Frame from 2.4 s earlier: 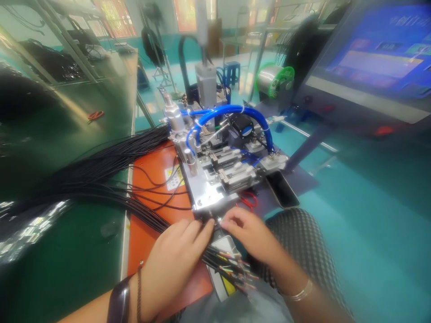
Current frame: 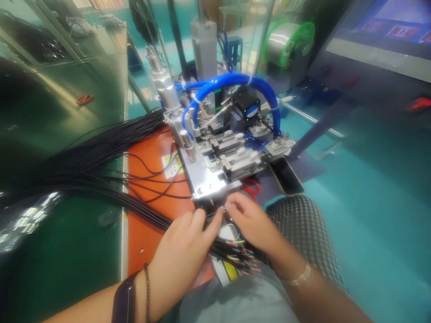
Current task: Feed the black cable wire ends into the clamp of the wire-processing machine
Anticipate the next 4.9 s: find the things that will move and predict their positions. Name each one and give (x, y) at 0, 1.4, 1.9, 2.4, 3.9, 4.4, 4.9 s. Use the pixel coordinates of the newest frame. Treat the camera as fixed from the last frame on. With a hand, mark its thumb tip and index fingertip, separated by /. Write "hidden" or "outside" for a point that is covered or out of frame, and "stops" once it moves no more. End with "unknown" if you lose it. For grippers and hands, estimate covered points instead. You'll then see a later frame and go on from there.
bundle of black cables: (140, 209) (143, 210) (143, 211) (139, 205) (127, 215) (129, 209) (129, 209)
left hand: (195, 234)/(221, 210) (197, 237)/(221, 211) (198, 233)/(223, 211) (194, 232)/(209, 221) (201, 231)/(210, 221) (199, 223)/(204, 225) (200, 226)/(202, 230)
right hand: (228, 204)/(227, 210) (228, 204)/(226, 209) (226, 204)/(226, 211) (227, 207)/(217, 204) (217, 224)/(209, 226) (225, 214)/(221, 215) (221, 213)/(218, 220)

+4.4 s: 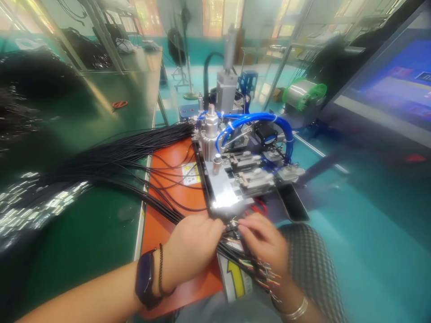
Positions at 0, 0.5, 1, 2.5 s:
left hand: (215, 230)/(217, 234) (215, 234)/(216, 238) (215, 236)/(229, 223) (212, 236)/(232, 225)
right hand: (240, 226)/(236, 226) (237, 225)/(233, 230) (238, 221)/(239, 228) (237, 217)/(235, 221)

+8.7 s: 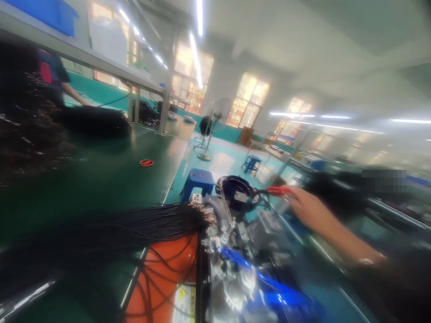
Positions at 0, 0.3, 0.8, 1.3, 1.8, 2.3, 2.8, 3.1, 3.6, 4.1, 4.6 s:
red-handled scissors: (276, 192) outside outside stops
right hand: (284, 194)/(276, 194) outside outside outside outside outside outside outside outside outside outside

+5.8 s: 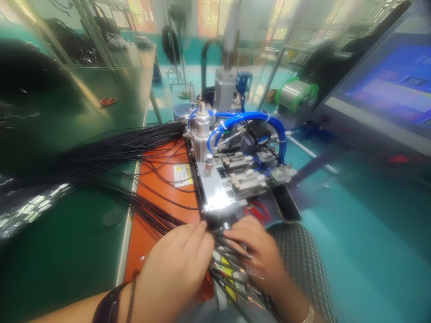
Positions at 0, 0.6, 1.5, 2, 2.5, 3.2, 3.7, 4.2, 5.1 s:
bundle of black cables: (147, 214) (148, 212) (146, 209) (146, 209) (147, 207) (150, 207) (153, 207) (156, 206) (159, 208)
left hand: (202, 253)/(211, 238) (205, 253)/(215, 243) (202, 239)/(205, 247) (200, 241)/(203, 250) (200, 239)/(205, 247) (201, 241)/(225, 225) (213, 242)/(229, 230) (211, 243)/(229, 228) (211, 246)/(226, 229)
right hand: (231, 244)/(222, 238) (221, 235)/(216, 236) (233, 236)/(230, 231) (228, 236)/(223, 241) (225, 230)/(222, 233) (227, 225)/(231, 235) (232, 227)/(231, 233) (232, 225)/(235, 231) (231, 219)/(225, 218)

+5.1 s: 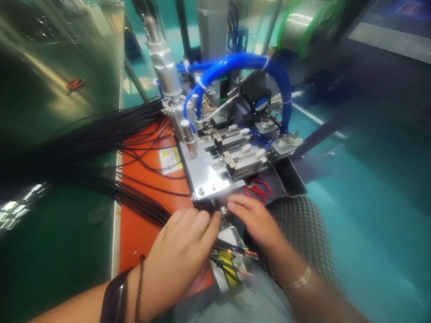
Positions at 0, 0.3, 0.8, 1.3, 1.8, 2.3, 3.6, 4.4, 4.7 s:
bundle of black cables: (139, 204) (135, 205) (135, 209) (128, 211) (123, 206) (122, 210) (126, 206) (130, 199) (132, 198)
left hand: (205, 237)/(221, 216) (195, 236)/(213, 222) (190, 251)/(205, 220) (191, 244)/(203, 224) (196, 232)/(211, 212) (198, 246)/(207, 236) (202, 235)/(210, 225) (182, 234)/(216, 212) (195, 228)/(221, 214)
right hand: (227, 204)/(220, 203) (224, 205)/(227, 210) (229, 203)/(229, 208) (242, 268)/(223, 269) (224, 243)/(205, 236) (219, 224)/(222, 226) (226, 220)/(222, 230) (221, 214)/(220, 213) (226, 212)/(226, 218)

